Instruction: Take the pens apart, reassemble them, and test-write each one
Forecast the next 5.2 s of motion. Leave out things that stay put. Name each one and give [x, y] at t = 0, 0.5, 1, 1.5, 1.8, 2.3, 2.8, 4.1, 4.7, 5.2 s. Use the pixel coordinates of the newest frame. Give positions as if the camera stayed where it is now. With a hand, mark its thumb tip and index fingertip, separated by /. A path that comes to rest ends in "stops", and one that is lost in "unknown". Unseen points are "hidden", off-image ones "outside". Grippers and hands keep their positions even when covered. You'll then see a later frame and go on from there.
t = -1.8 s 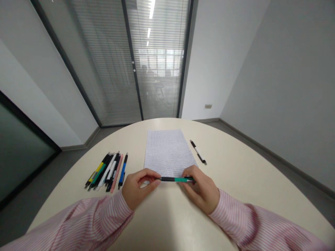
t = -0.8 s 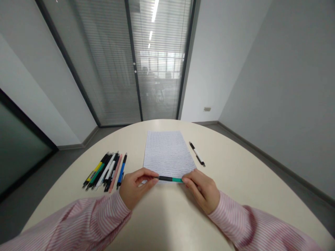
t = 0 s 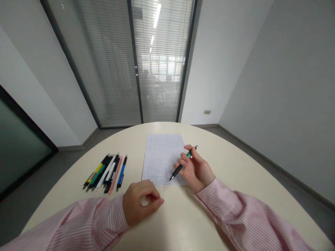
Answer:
green pen with black grip: [184, 162] [193, 169] [193, 172] [185, 165] [191, 166] [186, 171] [185, 172] [187, 171] [197, 165] [189, 168]
left hand: [161, 199]/[158, 204] [165, 218]/[161, 223] [166, 219]/[161, 223] [166, 216]/[174, 203] [166, 215]/[174, 202] stops
right hand: [193, 146]/[188, 151] [201, 146]/[201, 162] [198, 148]/[200, 162] [188, 151]/[176, 159] [175, 164]/[177, 165] [170, 175]/[178, 181] [172, 175]/[178, 181] [174, 175]/[180, 181] [190, 152]/[184, 157] [205, 151]/[189, 163]

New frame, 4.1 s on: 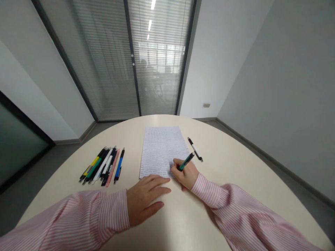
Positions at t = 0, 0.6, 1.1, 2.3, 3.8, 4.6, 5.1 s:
green pen with black grip: [185, 163] [196, 157] [188, 160] [211, 144] [199, 149] stops
blue pen with black grip: [120, 166] [120, 166] [120, 166] [120, 166] [120, 166] [129, 160] [161, 170]
silver pen tip cone: hidden hidden hidden hidden hidden [129, 139] [141, 168]
left hand: [162, 202]/[171, 192] [162, 204]/[171, 193] [162, 205]/[171, 194] [161, 204]/[171, 193] [156, 187]/[165, 181] [131, 149]/[128, 152] [152, 174]/[151, 168]
right hand: [172, 167]/[178, 173] [189, 144]/[183, 149] [205, 143]/[187, 155] [215, 146]/[215, 143] [172, 197]/[175, 201] [172, 196]/[176, 202] [183, 173]/[179, 171]

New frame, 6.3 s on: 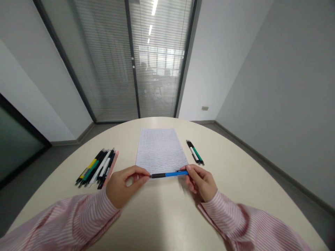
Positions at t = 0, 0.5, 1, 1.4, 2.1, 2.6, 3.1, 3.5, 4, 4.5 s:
blue pen with black grip: [169, 174] [169, 178] [169, 175] [167, 177] [169, 176] [169, 177] [169, 175] [173, 173] [175, 169] [174, 170]
silver pen tip cone: [150, 176] [151, 178] [151, 176] [148, 179] [151, 177] [150, 179] [148, 179] [149, 175] [144, 171] [146, 177]
left hand: [146, 178]/[147, 176] [148, 180]/[149, 177] [148, 179]/[149, 176] [145, 176]/[147, 187] [147, 178]/[148, 172] [147, 179]/[147, 181] [147, 175]/[144, 185] [145, 177]/[142, 179] [143, 173]/[144, 172] [143, 177]/[149, 168]
right hand: [187, 166]/[182, 170] [186, 171]/[185, 181] [184, 165]/[183, 176] [182, 167]/[182, 178] [184, 167]/[183, 178] [184, 167]/[183, 177] [184, 166]/[184, 176] [188, 164]/[185, 173] [191, 163]/[187, 171] [190, 163]/[188, 172]

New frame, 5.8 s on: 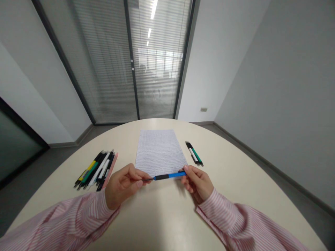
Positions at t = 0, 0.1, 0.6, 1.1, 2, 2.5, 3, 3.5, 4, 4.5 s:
blue pen with black grip: [171, 176] [171, 176] [174, 172] [174, 171] [173, 172] [170, 177] [182, 165] [179, 166] [172, 164] [170, 178]
small metal pen spring: [151, 179] [150, 180] [142, 177] [150, 179] stops
thin ink refill: hidden hidden [152, 172] [154, 172] [153, 174] [150, 182] [145, 165] [158, 181] [159, 184] [158, 185]
left hand: [142, 182]/[137, 183] [139, 181]/[135, 183] [135, 178]/[131, 182] [144, 181]/[150, 182] [146, 182]/[143, 178] [145, 183]/[147, 180] [137, 178]/[140, 176] [148, 210]/[157, 204] [149, 216]/[159, 210] [151, 217]/[160, 213]
right hand: [184, 166]/[182, 173] [185, 166]/[183, 173] [188, 164]/[185, 170] [188, 164]/[185, 171] [188, 163]/[183, 170] [185, 166]/[181, 173] [196, 161]/[191, 165] [194, 160]/[190, 165] [177, 178]/[181, 174] [169, 192]/[171, 191]

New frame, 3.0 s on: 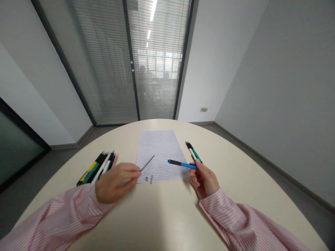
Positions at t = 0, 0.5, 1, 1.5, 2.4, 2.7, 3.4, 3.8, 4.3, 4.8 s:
blue pen with black grip: [183, 165] [180, 165] [172, 164] [171, 178] [163, 187] [163, 187] [164, 186] [168, 183] [172, 172] [168, 184]
thin ink refill: [146, 165] [159, 181] [160, 184] [159, 185] [160, 187] [160, 187] [160, 187] [160, 187] [157, 190] [137, 168]
left hand: [138, 178]/[141, 176] [150, 210]/[158, 204] [151, 215]/[160, 210] [153, 217]/[161, 212] outside outside outside [161, 221]/[163, 217] [158, 203]/[161, 199] [131, 168]/[133, 168]
right hand: [196, 161]/[191, 165] [195, 160]/[190, 165] [178, 177]/[182, 174] [170, 192]/[172, 191] outside outside [169, 194]/[164, 194] [172, 198]/[165, 193] [174, 193]/[173, 184] [176, 193]/[172, 188]

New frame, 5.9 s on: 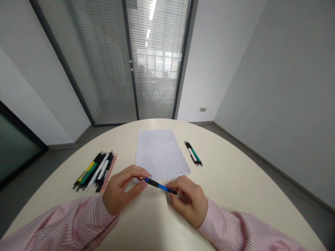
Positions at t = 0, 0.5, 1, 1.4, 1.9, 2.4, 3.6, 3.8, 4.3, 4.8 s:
blue pen with black grip: [161, 186] [164, 180] [164, 182] [164, 182] [163, 184] [167, 175] [166, 178] [165, 178] [164, 179] [167, 185]
small metal pen spring: [150, 179] [150, 179] [144, 166] [144, 167] [145, 174] hidden hidden hidden hidden hidden
left hand: [143, 182]/[146, 179] [149, 180]/[152, 173] [140, 164]/[137, 160] [139, 162]/[137, 161] [146, 177]/[145, 174] [144, 177]/[146, 175] [144, 178]/[146, 175] [144, 178]/[146, 176] [144, 177]/[145, 175] [146, 180]/[146, 179]
right hand: [172, 194]/[167, 192] [174, 191]/[169, 185] [176, 191]/[169, 187] [176, 192]/[170, 188] [174, 192]/[168, 189] [179, 184]/[172, 180] [178, 184]/[176, 182] [178, 182]/[176, 185] [176, 183]/[173, 185] [171, 190]/[174, 183]

